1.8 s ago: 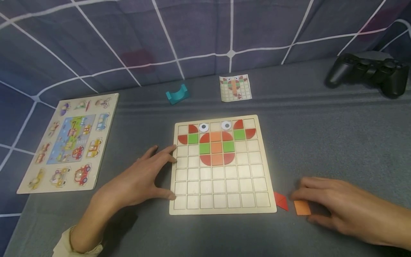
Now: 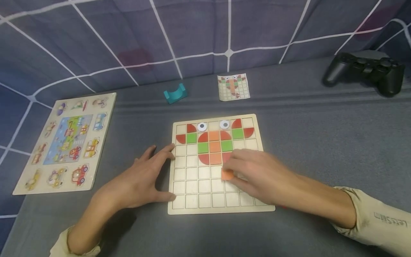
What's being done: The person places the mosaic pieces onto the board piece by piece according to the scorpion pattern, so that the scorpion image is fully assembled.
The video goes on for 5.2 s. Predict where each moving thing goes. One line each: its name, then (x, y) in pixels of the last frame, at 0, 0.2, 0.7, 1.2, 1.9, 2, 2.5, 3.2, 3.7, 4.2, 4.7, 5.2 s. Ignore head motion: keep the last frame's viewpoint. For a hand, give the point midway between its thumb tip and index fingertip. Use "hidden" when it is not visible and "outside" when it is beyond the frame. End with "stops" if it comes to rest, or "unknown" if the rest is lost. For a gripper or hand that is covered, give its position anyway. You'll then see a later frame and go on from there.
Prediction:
orange square mosaic tile: (227, 174) (219, 172) (217, 172) stops
red quarter-circle mosaic tile: hidden hidden hidden hidden hidden hidden hidden (314, 191) (313, 189) (290, 188) (258, 189) (228, 186)
right hand: (226, 179) (218, 175) (218, 174) (217, 173) (220, 173) (223, 174) (263, 176) (313, 200) (313, 196) (289, 197) (252, 192) (222, 189)

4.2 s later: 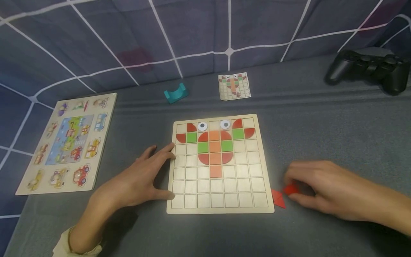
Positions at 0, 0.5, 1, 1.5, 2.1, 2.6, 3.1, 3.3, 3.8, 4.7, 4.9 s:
red quarter-circle mosaic tile: (292, 189) (258, 190) (228, 187) (218, 184) stops
right hand: (290, 198) (252, 192) (222, 189) (216, 188) (215, 190) (219, 189) (221, 192) (222, 191) (219, 191) (241, 180) (262, 191)

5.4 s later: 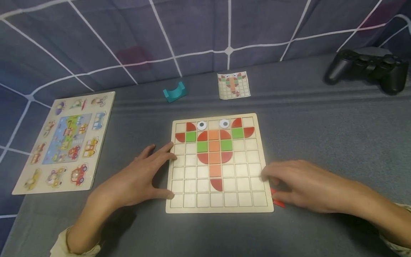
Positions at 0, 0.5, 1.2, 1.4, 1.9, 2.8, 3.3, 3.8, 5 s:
red triangle mosaic tile: (274, 192) (276, 191) (280, 183) (281, 184) (268, 179) (229, 186) stops
right hand: (267, 192) (267, 191) (279, 189) (280, 188) (268, 186) (231, 191) (229, 192) (228, 193) (272, 205)

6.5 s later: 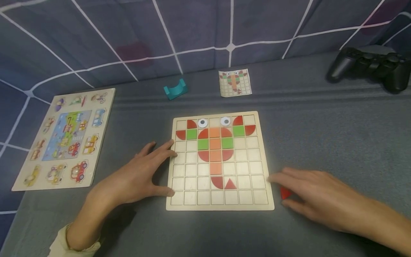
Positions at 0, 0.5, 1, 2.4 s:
red triangle mosaic tile: (285, 193) (284, 194) (245, 200) (230, 196)
right hand: (274, 196) (273, 194) (238, 203) (222, 195)

